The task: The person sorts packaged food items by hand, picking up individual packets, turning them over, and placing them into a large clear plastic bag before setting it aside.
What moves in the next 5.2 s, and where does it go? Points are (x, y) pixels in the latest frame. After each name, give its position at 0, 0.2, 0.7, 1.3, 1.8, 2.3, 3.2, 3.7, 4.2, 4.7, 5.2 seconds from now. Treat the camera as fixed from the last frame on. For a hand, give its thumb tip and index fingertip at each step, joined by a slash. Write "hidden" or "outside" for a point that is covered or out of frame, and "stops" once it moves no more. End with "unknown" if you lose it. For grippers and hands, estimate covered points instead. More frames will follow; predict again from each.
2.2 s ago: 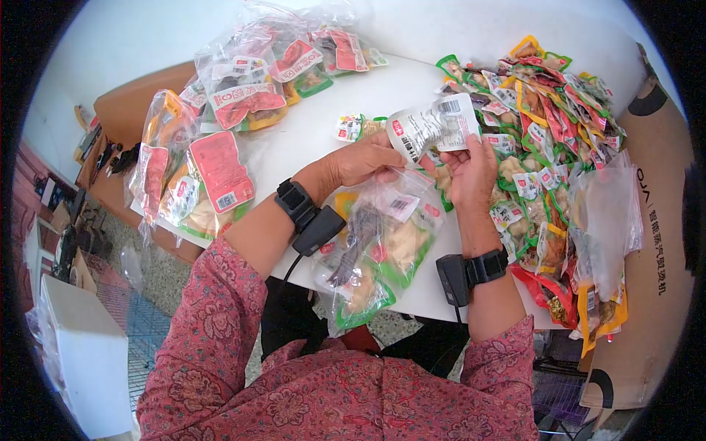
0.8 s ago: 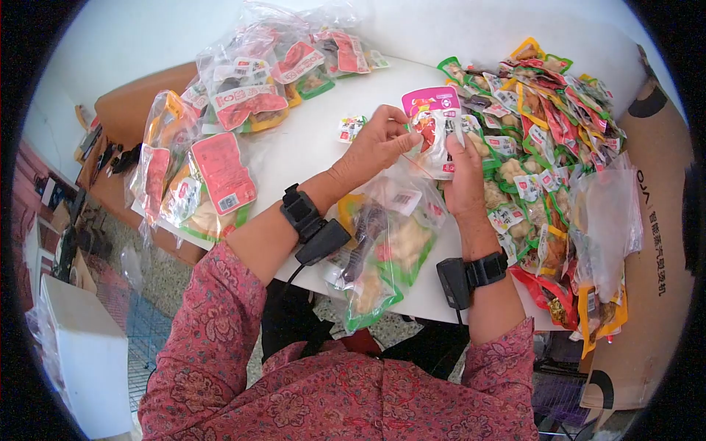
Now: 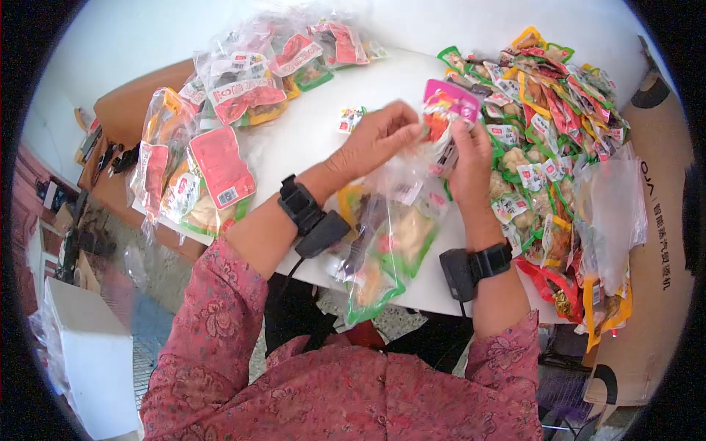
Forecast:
pink and white snack packet: (449, 121) (445, 122) (409, 179) (359, 244) (360, 243) (362, 166) hidden hidden hidden hidden hidden
clear plastic bag of assorted snacks: (384, 237) (384, 229) (382, 222) (336, 196) (339, 185) (355, 129) (296, 50) (275, 25) stops
clear zip bag with red seal line: hidden hidden hidden hidden hidden hidden hidden hidden (612, 232) (381, 179) (353, 231)
left hand: (419, 132)/(412, 129) (418, 141)/(413, 124) (409, 141)/(403, 136) (399, 106)/(387, 100) (378, 124)/(377, 49) (356, 54)/(357, 60) (289, 3)/(292, 3) (587, 200)/(593, 177) (599, 180)/(590, 181) (314, 118)/(315, 120) (300, 204)/(291, 191)
right hand: (459, 123)/(451, 116) (465, 119)/(458, 113) (425, 157)/(412, 145) (436, 141)/(419, 120) (428, 142)/(411, 140) (456, 123)/(452, 108) (412, 151)/(407, 147) (414, 152)/(411, 144) (414, 153)/(414, 142) (478, 119)/(455, 118) (404, 165)/(406, 165)

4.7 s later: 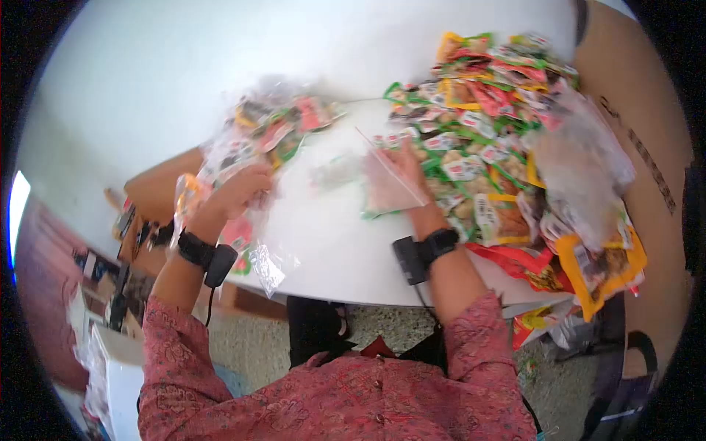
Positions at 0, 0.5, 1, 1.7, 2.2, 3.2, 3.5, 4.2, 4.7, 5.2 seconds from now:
clear zip bag with red seal line: (325, 209) (317, 250) (315, 244) (305, 253) (302, 272) (351, 239) (355, 250) (340, 250) (336, 258) (337, 258)
large green-edged snack packet: (379, 194) (379, 194) (379, 194) (379, 194) (379, 194) (390, 132) (396, 128) (353, 174) stops
left hand: (270, 181)/(271, 182) (276, 236)/(270, 230) (328, 192)/(330, 182) (306, 230)/(312, 222) (322, 242)/(324, 244) (355, 172)/(364, 170) (346, 197)/(347, 199) (337, 165)/(340, 177) (332, 161)/(340, 177) (328, 164)/(339, 177)
right hand: (393, 142)/(374, 149) (340, 196)/(343, 195) (334, 188)/(344, 194) (337, 188)/(344, 194) (331, 225)/(337, 223) (373, 145)/(401, 125) (384, 135)/(408, 119) (347, 172)/(353, 161) (342, 177)/(350, 157) (344, 178)/(356, 157)

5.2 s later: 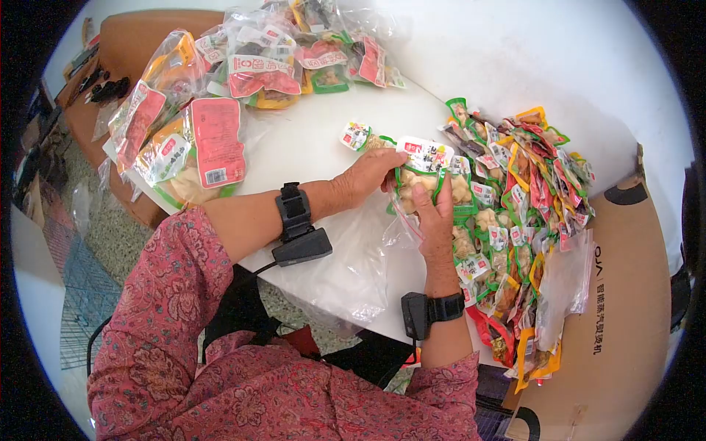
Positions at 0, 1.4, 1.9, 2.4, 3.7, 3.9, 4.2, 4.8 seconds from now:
large green-edged snack packet: (420, 176) (419, 198) (416, 199) (415, 201) (453, 192) (450, 194) (448, 194) (437, 196)
left hand: (405, 154)/(403, 175) (410, 168)/(413, 187) (411, 180)/(417, 180) (417, 162)/(419, 178) (417, 219)/(413, 215) (416, 219)/(417, 213) (406, 226)/(418, 212) (419, 185)/(418, 208)
right hand: (418, 186)/(429, 164) (449, 179)/(438, 182) (447, 182)/(435, 182) (446, 181)/(433, 183) (487, 188)/(474, 189) (478, 184)/(467, 187) (473, 184)/(463, 194) (464, 184)/(454, 190)

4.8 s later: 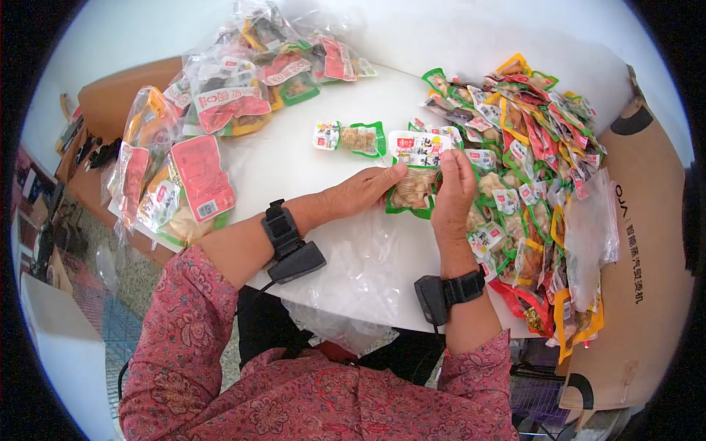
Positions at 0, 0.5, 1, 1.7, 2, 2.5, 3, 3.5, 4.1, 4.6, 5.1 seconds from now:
clear zip bag with red seal line: (353, 273) (365, 268) (361, 276) (366, 267) (368, 264) (352, 256) (360, 264) (356, 267) (356, 273) (361, 268) (357, 261)
large green-edged snack packet: (417, 173) (462, 165) (443, 162) (431, 175) (405, 199) (365, 228) (364, 234) stops
left hand: (400, 167)/(410, 191) (391, 194)/(403, 188) (406, 195)/(394, 190) (404, 191)/(391, 192) (404, 186)/(396, 180) (392, 158)/(384, 157) (396, 189)/(389, 187) (393, 187)/(382, 184) (394, 192)/(385, 190) (396, 188)/(384, 191) (394, 184)/(389, 186)
right hand: (447, 152)/(439, 161) (488, 149)/(484, 147) (471, 150)/(470, 143) (454, 158)/(454, 148) (430, 170)/(422, 164) (408, 178)/(397, 175) (449, 159)/(449, 151) (408, 182)/(408, 158) (437, 150)/(435, 134) (404, 171)/(405, 166) (401, 176)/(404, 173)

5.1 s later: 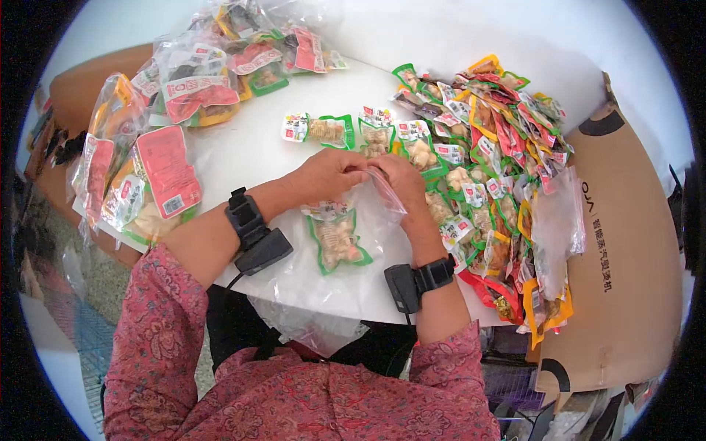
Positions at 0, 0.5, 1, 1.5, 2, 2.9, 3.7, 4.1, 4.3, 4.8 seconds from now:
clear zip bag with red seal line: (328, 256) (327, 256) (326, 254) (327, 252) (329, 254) (316, 276) (322, 265) (320, 267) stops
large green-edged snack packet: (334, 232) (335, 233) (332, 232) (333, 228) (337, 226) (341, 239) (346, 240) stops
yellow-edged snack packet: (498, 252) (498, 252) (498, 252) (498, 252) (499, 251) (385, 185) (363, 177) (360, 177) (362, 177) (358, 182)
left hand: (365, 177)/(360, 180) (365, 178)/(361, 181) (366, 179)/(358, 185) (363, 174)/(357, 180) (362, 166)/(353, 168) (379, 171)/(388, 176) (371, 156)/(375, 160) (362, 156)/(364, 162) (362, 156)/(363, 163) (370, 165)/(374, 159)
right hand: (372, 169)/(374, 167) (370, 174)/(374, 170) (369, 173)/(371, 168) (374, 171)/(376, 171) (478, 257)/(497, 248) (411, 143)/(404, 141) (387, 163)/(384, 154) (393, 160)/(383, 155) (396, 159)/(386, 155) (391, 163)/(382, 162)

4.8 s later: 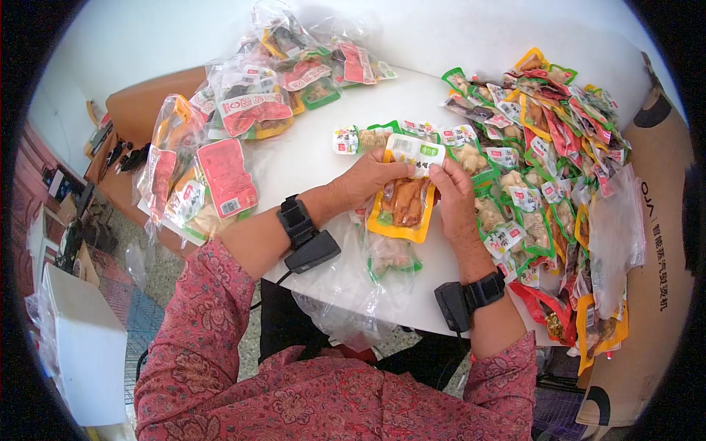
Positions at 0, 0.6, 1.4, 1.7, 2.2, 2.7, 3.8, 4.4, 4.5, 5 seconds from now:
yellow-edged snack packet: (406, 187) (409, 186) (414, 185) (415, 184) (416, 185) (431, 178) (448, 164) (451, 163) (433, 155) (444, 166)
left hand: (413, 169)/(419, 164) (405, 163)/(414, 166) (401, 162)/(415, 164) (397, 156)/(409, 163) (397, 156)/(413, 161) (410, 181)/(425, 167) (411, 185)/(428, 171) (416, 172)/(416, 190) (417, 176)/(414, 195) (415, 164)/(419, 180)

